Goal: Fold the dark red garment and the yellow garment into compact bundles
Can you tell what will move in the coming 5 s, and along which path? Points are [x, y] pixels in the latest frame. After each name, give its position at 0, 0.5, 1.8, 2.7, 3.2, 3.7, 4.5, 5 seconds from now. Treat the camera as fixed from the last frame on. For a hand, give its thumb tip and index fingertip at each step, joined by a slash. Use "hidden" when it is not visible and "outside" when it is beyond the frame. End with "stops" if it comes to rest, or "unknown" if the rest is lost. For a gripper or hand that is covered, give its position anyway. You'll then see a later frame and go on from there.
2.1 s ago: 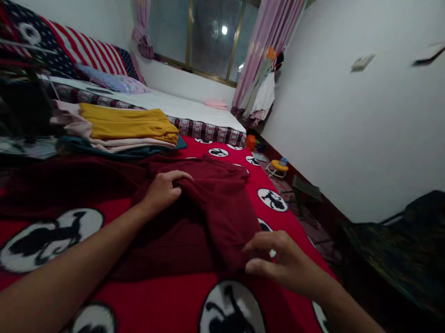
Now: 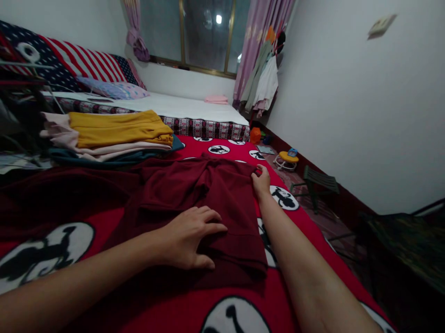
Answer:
dark red sweatshirt: [189, 205] [192, 208] [203, 220] [202, 220] [201, 220] [202, 220] [200, 222] [197, 217]
left hand: [215, 266]/[230, 232] [233, 258]/[240, 260] [220, 163]/[221, 158] [211, 159]/[212, 156] [214, 158]/[215, 153] [233, 178]/[236, 174] [236, 185]/[238, 174] [237, 193]/[238, 183]
right hand: [254, 173]/[256, 165] [255, 170]/[252, 168] [254, 167]/[254, 160] [249, 175]/[248, 174] [253, 167]/[250, 163] unknown

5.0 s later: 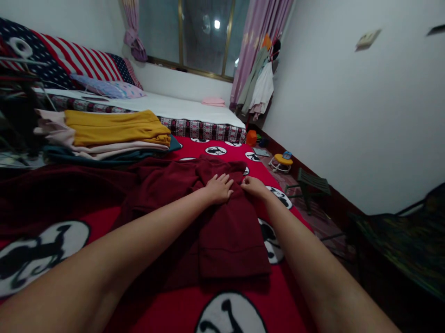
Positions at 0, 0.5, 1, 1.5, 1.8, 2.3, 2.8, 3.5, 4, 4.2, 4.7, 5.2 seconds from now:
dark red sweatshirt: [193, 217] [186, 212] [179, 211] [180, 213] [181, 214] [176, 215] [180, 216] [184, 214] [186, 214] [186, 213] [192, 214] [189, 220]
left hand: [233, 193]/[235, 183] [240, 236]/[241, 214] [239, 235]/[243, 223] [161, 182]/[145, 179] [150, 168]/[144, 170] [125, 140]/[120, 141] [181, 179]/[186, 175] [176, 201]/[182, 198] [177, 201]/[182, 200] [179, 196]/[184, 196] [197, 194]/[205, 192] [195, 211]/[194, 210]
right hand: [242, 186]/[242, 187] [251, 196]/[251, 201] [223, 187]/[225, 177] [223, 190]/[222, 186] [226, 188]/[224, 185] [196, 209]/[196, 192] [219, 182]/[226, 176] [211, 203]/[212, 194] [212, 200]/[213, 192] [220, 194]/[219, 193] [301, 165]/[296, 162] unknown

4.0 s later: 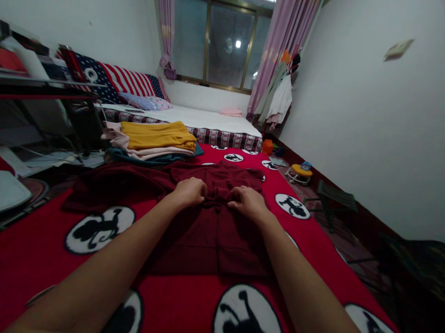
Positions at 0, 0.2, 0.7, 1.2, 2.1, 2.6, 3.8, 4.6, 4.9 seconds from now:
left hand: [200, 198]/[205, 198] [203, 195]/[207, 195] [219, 193]/[225, 193] [216, 208]/[215, 208] [207, 192]/[207, 182] [220, 187]/[220, 188] [226, 198]/[230, 188] [225, 198]/[225, 185] [226, 199]/[229, 188]
right hand: [231, 201]/[232, 194] [238, 196]/[238, 195] [319, 175]/[314, 171] unknown

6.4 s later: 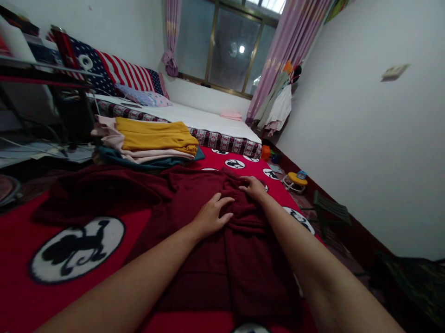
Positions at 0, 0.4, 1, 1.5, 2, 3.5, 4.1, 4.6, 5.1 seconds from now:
left hand: [232, 214]/[235, 201] [233, 215]/[238, 203] [234, 217]/[240, 207] [234, 217]/[239, 206] [230, 204]/[226, 190] [238, 196]/[240, 184] [226, 198]/[221, 190] [238, 199]/[240, 189] [255, 239]/[261, 224]
right hand: [240, 187]/[240, 178] [245, 181]/[246, 179] [229, 175]/[234, 166] [226, 175]/[226, 167] [230, 232]/[239, 220] [238, 275]/[237, 271] [254, 223]/[254, 220] [255, 218]/[257, 224] [272, 200]/[269, 200]

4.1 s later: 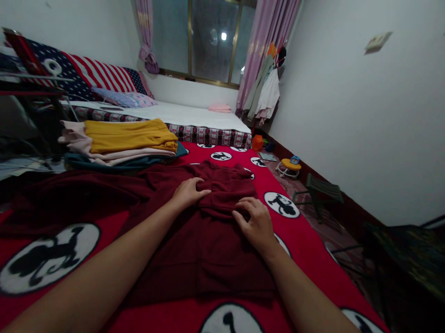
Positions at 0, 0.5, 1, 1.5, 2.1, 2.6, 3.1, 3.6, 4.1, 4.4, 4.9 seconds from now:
dark red sweatshirt: [196, 222] [195, 222] [194, 221] [193, 223] [199, 221] [192, 219] [185, 227] [201, 221] [200, 226] [217, 228] [219, 222]
left hand: [210, 191]/[205, 184] [218, 190]/[220, 179] [237, 227]/[244, 211] [240, 223]/[245, 216] [196, 179]/[201, 181] [50, 185]/[64, 190] [116, 114]/[120, 115] [173, 204]/[172, 192] [141, 238]/[151, 234] [191, 270]/[190, 261] [200, 195]/[202, 198]
right hand: [235, 211]/[236, 208] [236, 206]/[240, 212] [254, 187]/[252, 187] [224, 183]/[222, 175] [217, 193]/[216, 188] [217, 194]/[215, 188] [220, 187]/[214, 183] [211, 194]/[209, 187] [211, 193]/[205, 190] [234, 184]/[227, 186] [233, 193]/[234, 184]

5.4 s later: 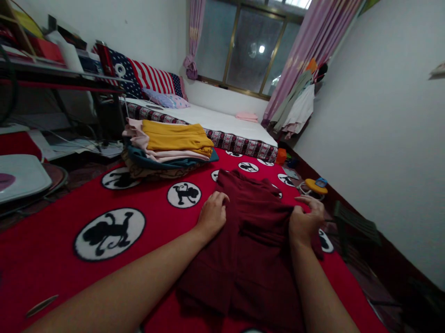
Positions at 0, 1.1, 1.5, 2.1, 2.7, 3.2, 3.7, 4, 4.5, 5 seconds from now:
dark red sweatshirt: [247, 236] [245, 242] [246, 238] [245, 238] [241, 236] [238, 235] [246, 238] stops
left hand: [222, 207]/[229, 205] [230, 207]/[230, 199] [237, 207]/[236, 198] [247, 223]/[252, 216] [235, 204]/[234, 208] [221, 207]/[213, 208] [242, 228]/[245, 205] [240, 227]/[243, 213] [238, 226]/[245, 216] [241, 227]/[251, 210]
right hand: [302, 207]/[296, 200] [234, 187]/[234, 178] [274, 227]/[276, 208] [301, 178]/[295, 167] [246, 226]/[246, 217] [260, 226]/[256, 222] [284, 211]/[280, 211] [279, 220]/[285, 220] [271, 222]/[277, 211] [267, 224]/[268, 208]

